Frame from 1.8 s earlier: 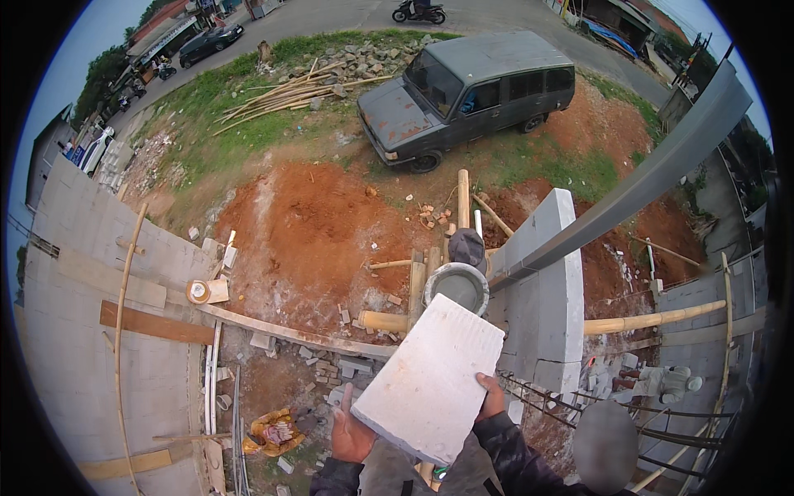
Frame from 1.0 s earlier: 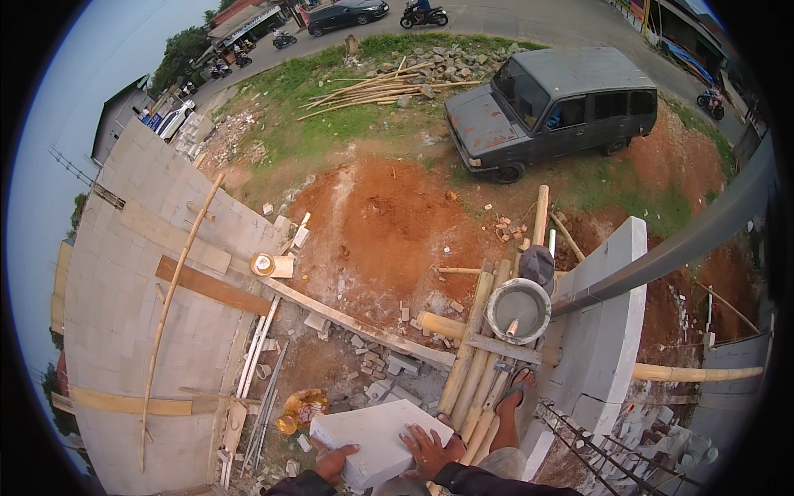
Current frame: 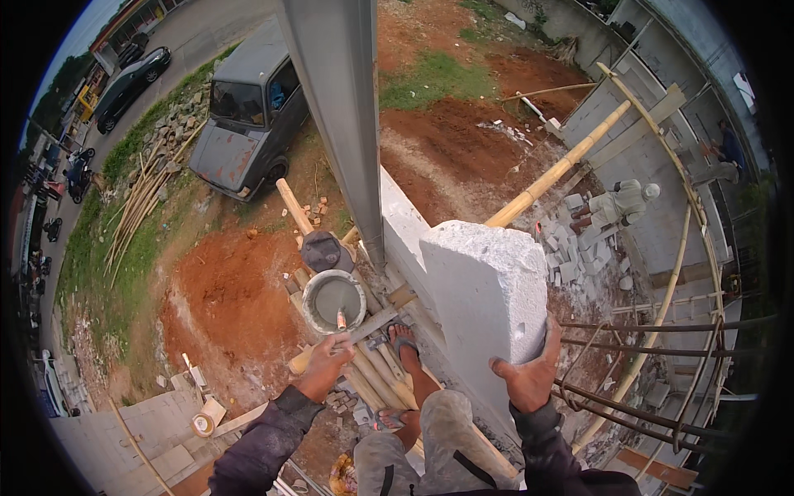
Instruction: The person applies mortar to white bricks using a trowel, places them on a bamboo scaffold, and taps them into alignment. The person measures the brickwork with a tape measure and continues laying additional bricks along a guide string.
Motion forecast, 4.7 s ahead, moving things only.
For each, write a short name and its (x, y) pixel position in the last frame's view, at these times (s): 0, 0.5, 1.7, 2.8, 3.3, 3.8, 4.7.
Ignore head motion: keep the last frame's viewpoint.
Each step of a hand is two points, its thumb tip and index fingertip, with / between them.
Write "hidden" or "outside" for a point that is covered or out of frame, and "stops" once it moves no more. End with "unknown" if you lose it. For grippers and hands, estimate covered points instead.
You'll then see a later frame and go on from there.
white cut lightweight block: (486, 304) (473, 157) (385, 158) (384, 166) (398, 183) (401, 187) hidden
left hand: (351, 352)/(347, 337) (419, 261)/(406, 221) (414, 263)/(404, 230) (421, 266)/(406, 228) (412, 209)/(397, 183) (410, 205)/(392, 182) (415, 199)/(403, 178)
right hand: (495, 364)/(544, 315) (479, 199)/(514, 161) (384, 183)/(399, 154) (387, 176)/(395, 156) (409, 180)/(411, 184) (412, 197)/(411, 201) (373, 352)/(384, 353)

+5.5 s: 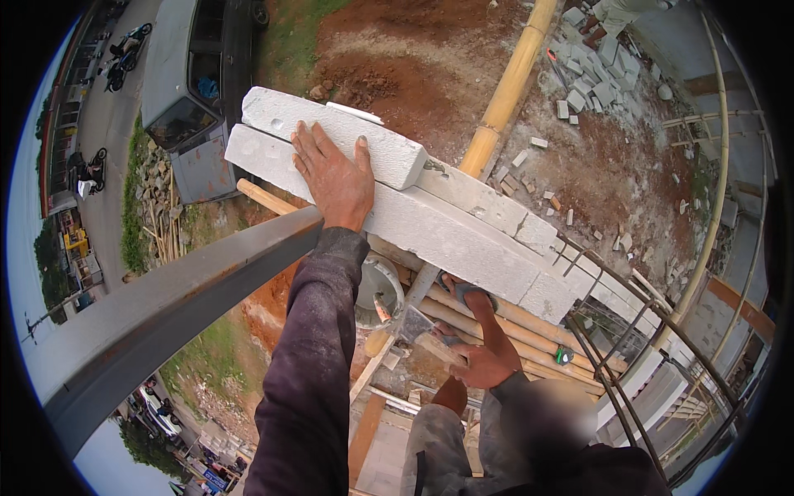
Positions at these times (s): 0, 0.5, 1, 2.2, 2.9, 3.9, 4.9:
wooden-handled hatchet hammer: (434, 346) (423, 99) (372, 111) (293, 72) (304, 88) (434, 190) (425, 133)
left hand: (360, 144)/(311, 130) (354, 150)/(309, 132) (359, 155)/(310, 135) (365, 150)/(317, 134) (362, 151)/(318, 133) (367, 169)/(311, 141) (366, 176)/(309, 144)
right hand: (448, 365)/(452, 340) (430, 123)/(435, 119) (384, 117)/(389, 126) (351, 107)/(324, 67) (362, 114)/(325, 72) (432, 185)/(429, 193) (436, 150)/(432, 155)

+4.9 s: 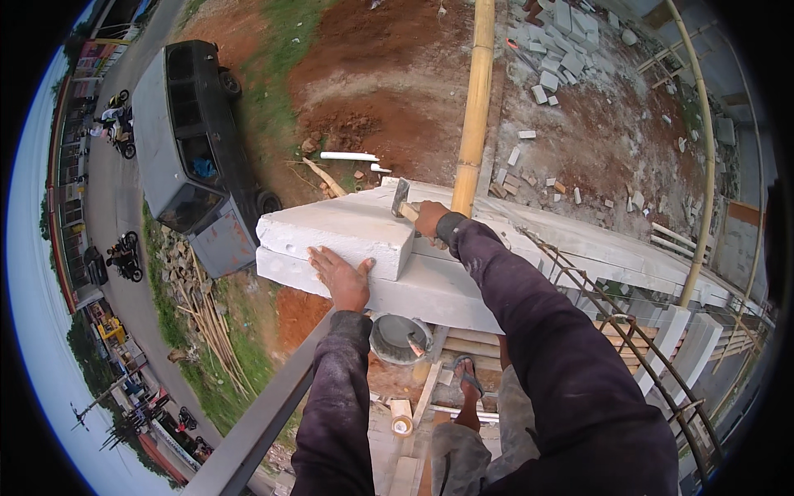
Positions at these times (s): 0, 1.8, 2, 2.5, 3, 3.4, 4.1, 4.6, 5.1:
white cut lightweight block: (335, 234) (332, 244) (332, 240) (331, 240) (329, 246) (352, 261) stops
wooden-handled hatchet hammer: (407, 208) (399, 234) (456, 249) (429, 246) (418, 292) (476, 345) (476, 336) stops
green tape measure: (586, 343) (586, 343) (586, 343) (586, 343) (586, 343) (586, 343) (586, 343) (579, 345) (524, 399)
left hand: (370, 263)/(319, 249) (361, 261)/(326, 244) (374, 248)/(323, 242) (375, 248)/(325, 244) (357, 252)/(320, 241) (431, 402)/(433, 399) (483, 372)/(484, 370) (526, 361)/(526, 360) (517, 386)/(518, 387)
right hand: (418, 222)/(418, 224) (431, 262)/(421, 239) (450, 257)/(447, 258) (441, 283)/(443, 250) (444, 327)/(435, 297) (497, 364)/(497, 341) (580, 329)/(589, 320) (574, 351)/(583, 338) (520, 411)/(523, 382)

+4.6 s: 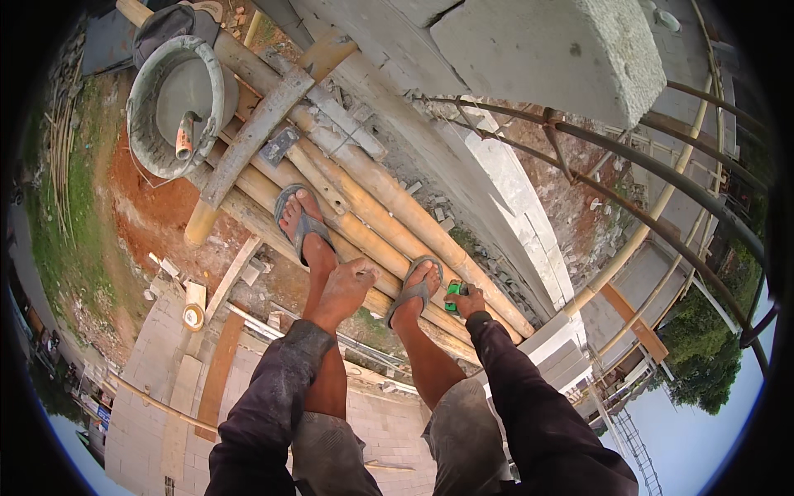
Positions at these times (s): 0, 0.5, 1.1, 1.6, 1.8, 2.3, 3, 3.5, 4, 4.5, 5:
green tape measure: (455, 295) (376, 358) (535, 428) outside (595, 460) (627, 230) (627, 230) (635, 227) (638, 222) (633, 223) (631, 220)
left hand: (375, 274)/(373, 273) (360, 318)/(358, 320) unknown
right hand: (443, 301)/(459, 290) (354, 393)/(378, 313) (516, 432)/(515, 412) outside (592, 450)/(590, 449) (623, 209)/(617, 206) (625, 224)/(620, 220) (628, 221)/(625, 213) (633, 220)/(626, 213) (628, 218)/(622, 215) (623, 215)/(619, 212)

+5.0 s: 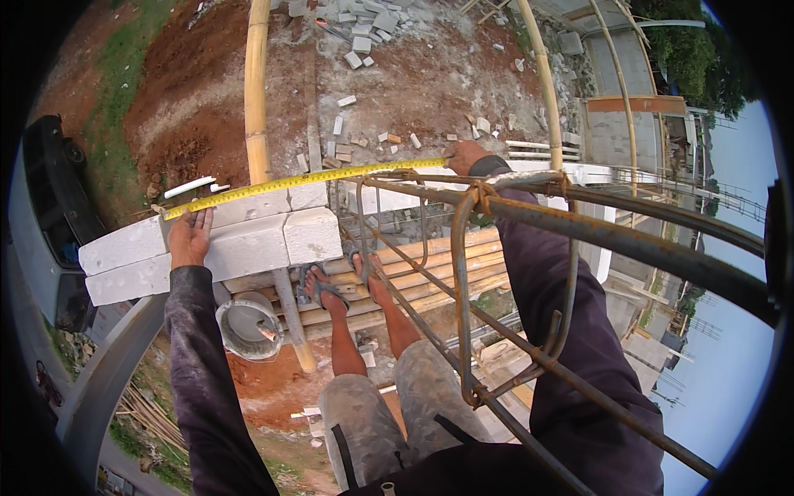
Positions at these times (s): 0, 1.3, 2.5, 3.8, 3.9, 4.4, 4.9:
green tape measure: (453, 160) (549, 269) (518, 353) (511, 256) (505, 253) (507, 247) (501, 251)
left hand: (184, 209)/(188, 203) (255, 354)/(256, 351) (321, 332)/(311, 332) (381, 336)/(380, 340) (356, 326)/(353, 331) (295, 307)/(292, 315) (252, 346)/(245, 339)
right hand: (445, 166)/(447, 161) (535, 250)/(534, 245) (514, 352)/(510, 347) (505, 259)/(511, 252) (500, 257)/(507, 248) (478, 243)/(484, 242) (478, 227)/(474, 217)

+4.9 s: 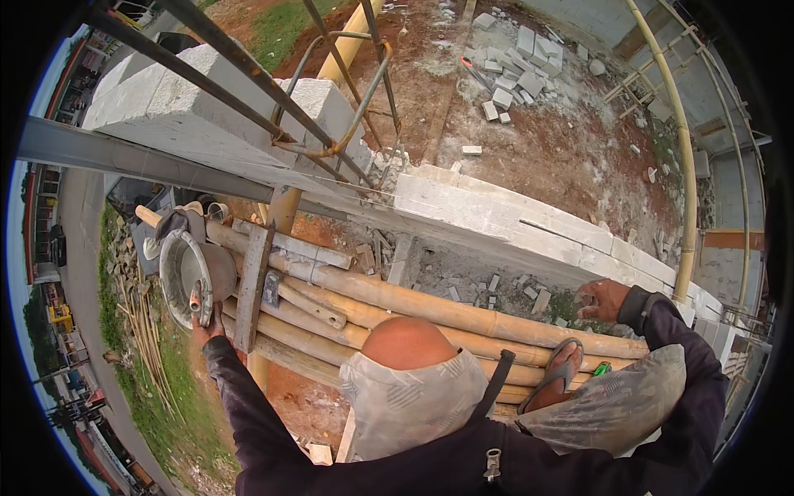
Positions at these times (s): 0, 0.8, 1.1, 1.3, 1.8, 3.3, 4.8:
mortar bucket: (196, 278) (239, 310) (305, 348) (329, 371) (390, 342) (383, 346) (377, 355)
mortar trowel: (196, 298) (196, 298) (335, 379) hidden hidden (519, 155) (501, 203)
left hand: (193, 311)/(196, 301) (255, 366)/(248, 355) (320, 399)/(317, 389) (346, 420)/(335, 404) (389, 407)/(370, 386) (341, 396)/(333, 381) (341, 400)/(328, 384)
right hand: (581, 317)/(580, 300) (261, 336)/(291, 304) (329, 389)/(326, 370) (370, 375)/(363, 361) (411, 350)/(408, 344) (612, 160)/(595, 161) (531, 228)/(529, 212)

